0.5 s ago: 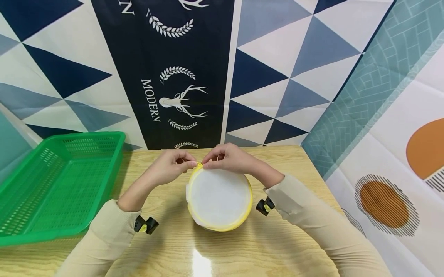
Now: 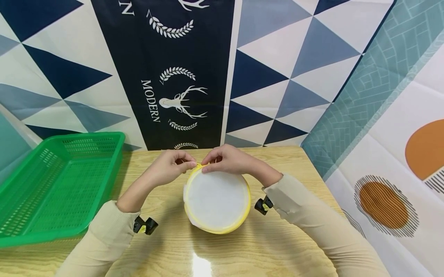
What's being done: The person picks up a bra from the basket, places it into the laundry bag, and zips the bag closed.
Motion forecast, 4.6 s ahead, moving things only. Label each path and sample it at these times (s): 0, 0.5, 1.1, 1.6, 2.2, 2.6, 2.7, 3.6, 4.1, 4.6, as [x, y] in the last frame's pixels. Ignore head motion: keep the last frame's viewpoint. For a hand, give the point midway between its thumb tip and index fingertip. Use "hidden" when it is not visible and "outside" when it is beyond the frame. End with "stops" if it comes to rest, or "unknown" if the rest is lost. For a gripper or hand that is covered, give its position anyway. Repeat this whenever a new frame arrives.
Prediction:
left hand: [203, 166] [202, 165] [199, 166] [198, 167] [198, 164] [198, 163] [197, 163] [195, 166] [192, 165] [190, 166]
right hand: [210, 169] [212, 166] [215, 164] [218, 163] [214, 163] [214, 165] [214, 165] [221, 163] stops

